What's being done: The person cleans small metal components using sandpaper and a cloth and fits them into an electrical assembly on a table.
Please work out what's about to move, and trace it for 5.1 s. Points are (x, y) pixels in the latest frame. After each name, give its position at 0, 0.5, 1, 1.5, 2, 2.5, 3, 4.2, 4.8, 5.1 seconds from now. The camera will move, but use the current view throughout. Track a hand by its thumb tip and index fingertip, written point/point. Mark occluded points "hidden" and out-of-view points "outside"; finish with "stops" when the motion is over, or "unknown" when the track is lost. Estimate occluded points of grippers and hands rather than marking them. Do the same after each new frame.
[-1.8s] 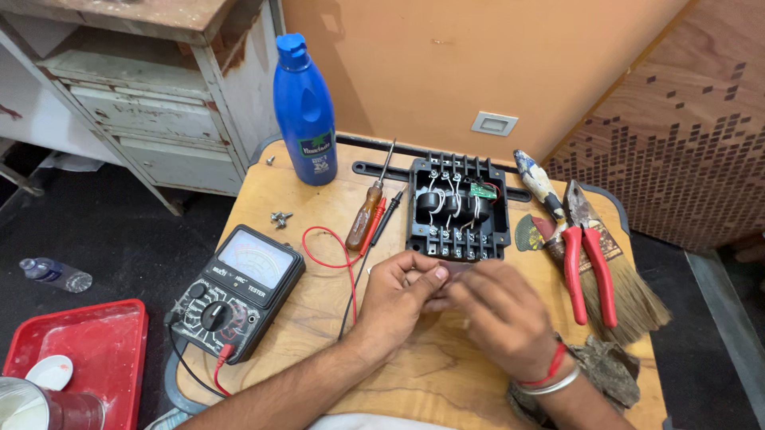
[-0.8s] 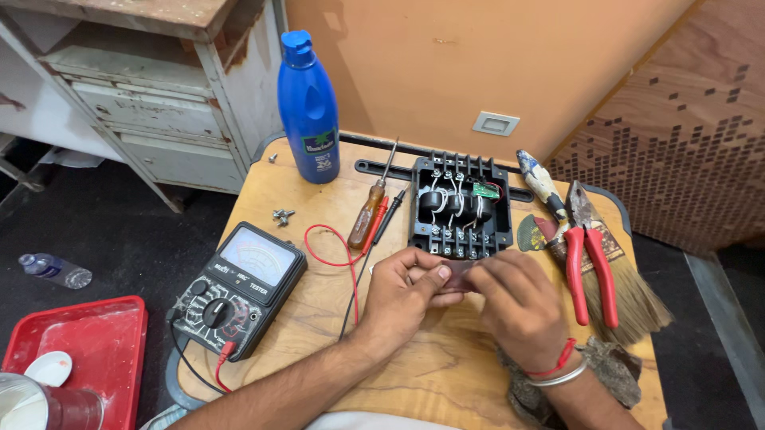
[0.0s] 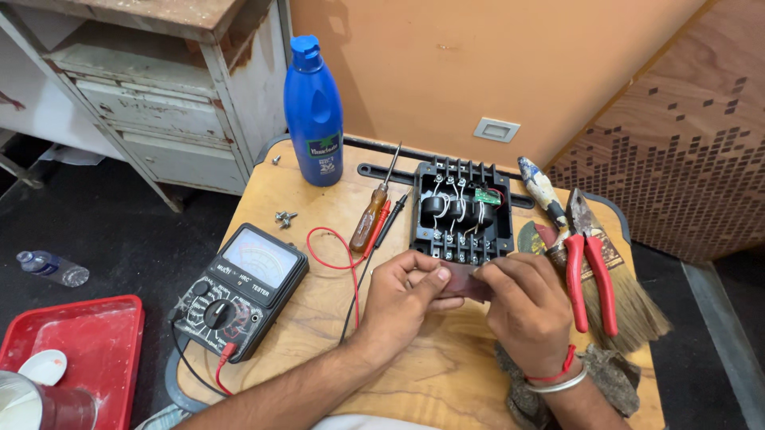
small metal contact strip: hidden (540, 268) (488, 277) (481, 273) (474, 270) hidden hidden hidden (523, 272) (491, 287)
left hand: (443, 270)/(446, 272) (438, 263)/(442, 261) (449, 269)/(456, 266) (446, 268)/(457, 267) (450, 276)/(452, 276) (438, 268)/(439, 273) (442, 276)/(441, 282) (448, 278)/(449, 280) (451, 290)/(449, 253) (476, 306)/(477, 284)
right hand: (502, 285)/(487, 270) (550, 277)/(546, 263) (491, 286)/(494, 270) (473, 285)/(475, 274) (480, 275)/(483, 263) (477, 303)/(460, 282) (483, 306)/(472, 278) (465, 304)/(456, 291) (530, 276)/(533, 265) (501, 284)/(500, 275)

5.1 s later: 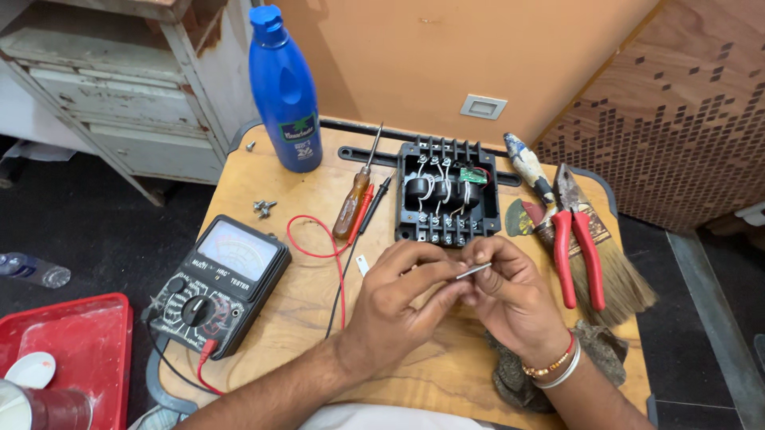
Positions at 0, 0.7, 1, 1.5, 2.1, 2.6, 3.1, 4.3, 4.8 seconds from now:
maroon sandpaper piece: (457, 270) (478, 248) (500, 241) (479, 250) (445, 286) (456, 285) (470, 285) (467, 291) (457, 286)
small metal contact strip: (473, 270) (420, 231) (437, 244) (407, 275) hidden hidden hidden (405, 298) (423, 290)
dirty grey-brown cloth: (550, 370) (550, 370) (550, 370) (550, 370) (527, 357) (472, 292) (526, 312) (505, 317) (469, 310)
left hand: (458, 291)/(457, 269) (414, 241)/(414, 234) (429, 254)/(427, 249) (403, 249)/(402, 254) (438, 268)/(428, 283) (445, 266)/(447, 281) (453, 265)/(450, 277) (432, 305)/(451, 296) (441, 299)/(425, 277)
right hand: (484, 267)/(482, 257) (488, 263)/(471, 262) (523, 243)/(488, 258) (505, 253)/(471, 266) (516, 361)/(521, 314) (466, 259)/(455, 249) (521, 292)/(515, 300) (527, 255)/(480, 253) (470, 255)/(457, 255)

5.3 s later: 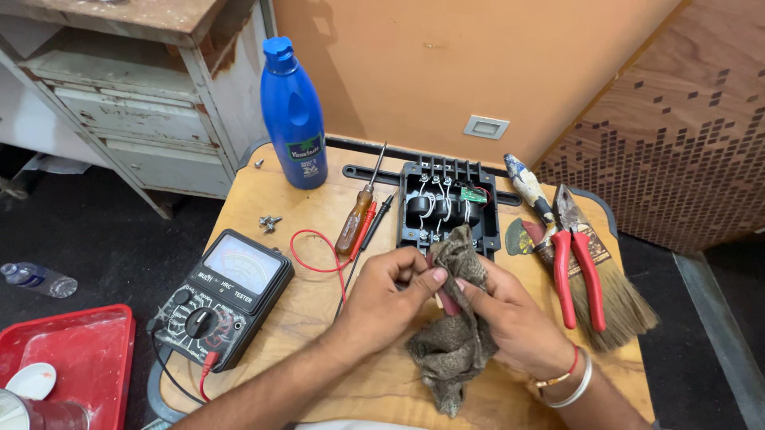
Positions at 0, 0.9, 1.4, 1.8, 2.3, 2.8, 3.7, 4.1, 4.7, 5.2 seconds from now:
maroon sandpaper piece: (447, 296) (434, 251) (511, 229) (488, 278) (473, 249) (490, 240) (460, 288) (459, 282) (462, 298) (452, 308)
small metal contact strip: (438, 300) (416, 293) (402, 289) (408, 287) (429, 285) (456, 273) hidden hidden hidden hidden
dirty grey-brown cloth: (457, 325) (495, 355) (562, 389) stops
left hand: (443, 276)/(432, 289) (421, 250)/(414, 270) (371, 229)/(432, 259) (360, 287)/(413, 220) (438, 308)/(416, 223) (444, 284)/(437, 273) (449, 274)/(440, 270) (450, 277)/(441, 276) (448, 287)/(444, 294) (445, 284)/(441, 289)
right hand: (457, 280)/(438, 271) (492, 367)/(498, 309) (523, 234)/(520, 223) (484, 310)/(491, 300) (453, 290)/(455, 272) (487, 287)/(486, 269) (475, 257)/(498, 246) (474, 249)/(493, 250) (480, 257)/(500, 262) (473, 259)/(495, 266)

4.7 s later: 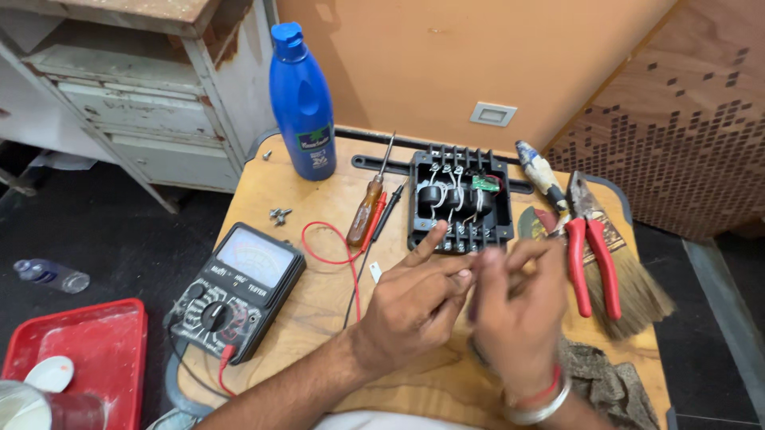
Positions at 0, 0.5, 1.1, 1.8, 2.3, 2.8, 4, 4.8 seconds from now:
maroon sandpaper piece: (475, 290) (465, 300) (508, 252) (472, 283) (451, 297) (467, 276) (466, 273) (456, 282)
left hand: (460, 279)/(457, 287) (458, 276)/(454, 282) (452, 270)/(449, 285) (454, 272)/(450, 271) (446, 266)/(431, 270) (453, 272)/(444, 269) (452, 279)/(453, 272) (446, 273)/(442, 278)
right hand: (493, 249)/(513, 254) (485, 250)/(509, 257) (510, 217)/(537, 225) (483, 255)/(471, 254) (466, 273)/(485, 266) (477, 246)/(493, 250) (476, 238)/(503, 253) (470, 240)/(494, 258)

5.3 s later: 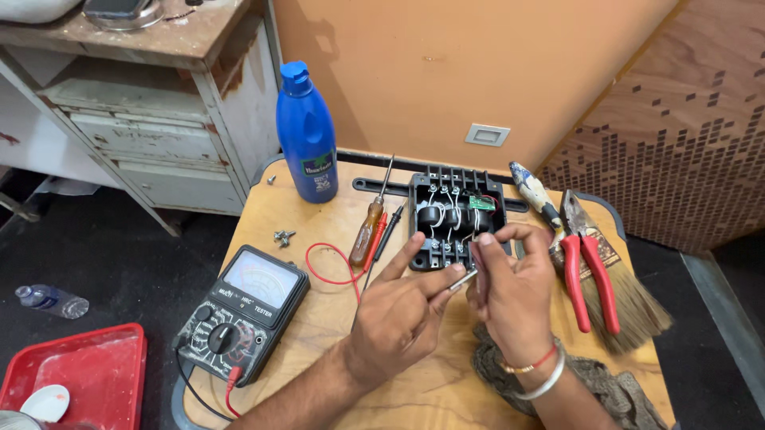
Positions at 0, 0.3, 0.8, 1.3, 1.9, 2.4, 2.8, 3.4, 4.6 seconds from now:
maroon sandpaper piece: (479, 272) (480, 295) (481, 292) (462, 271) (456, 280) (453, 281) (461, 273) (452, 275) (440, 283)
small metal contact strip: (463, 279) (457, 273) (463, 266) hidden hidden hidden (448, 271) hidden hidden
left hand: (447, 283)/(427, 304) (442, 274)/(422, 295) (454, 273)/(457, 276) (445, 271)/(449, 275) (449, 275)/(446, 287) (446, 277)/(446, 285) (448, 279)/(453, 278) (444, 281)/(439, 275) (427, 283)/(436, 275)
right hand: (487, 235)/(498, 235) (489, 252)/(467, 268) (477, 256)/(469, 265) (468, 259)/(472, 233) (459, 260)/(472, 262) (460, 257)/(471, 262) (463, 259)/(476, 262) (461, 261)/(458, 240) (452, 257)/(449, 238)

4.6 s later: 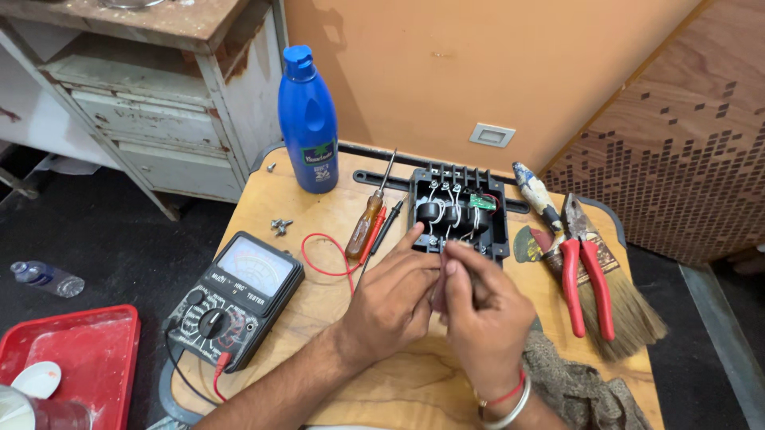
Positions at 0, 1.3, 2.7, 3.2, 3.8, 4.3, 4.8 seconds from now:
maroon sandpaper piece: (441, 284) (482, 265) (466, 274) (461, 271) (468, 270) (463, 268) (467, 274)
small metal contact strip: hidden (465, 267) hidden hidden (452, 277) (444, 269) hidden
left hand: (428, 283)/(438, 275) (448, 286)/(446, 261) (444, 275)/(455, 274) (439, 270)/(441, 270) (442, 282)/(439, 288) (435, 269)/(437, 273) (445, 274)/(447, 273)
right hand: (455, 258)/(453, 239) (491, 259)/(476, 272) (459, 275)/(464, 247) (457, 276)/(460, 247) (466, 275)/(463, 250) (464, 283)/(466, 253) (466, 278)/(471, 249)

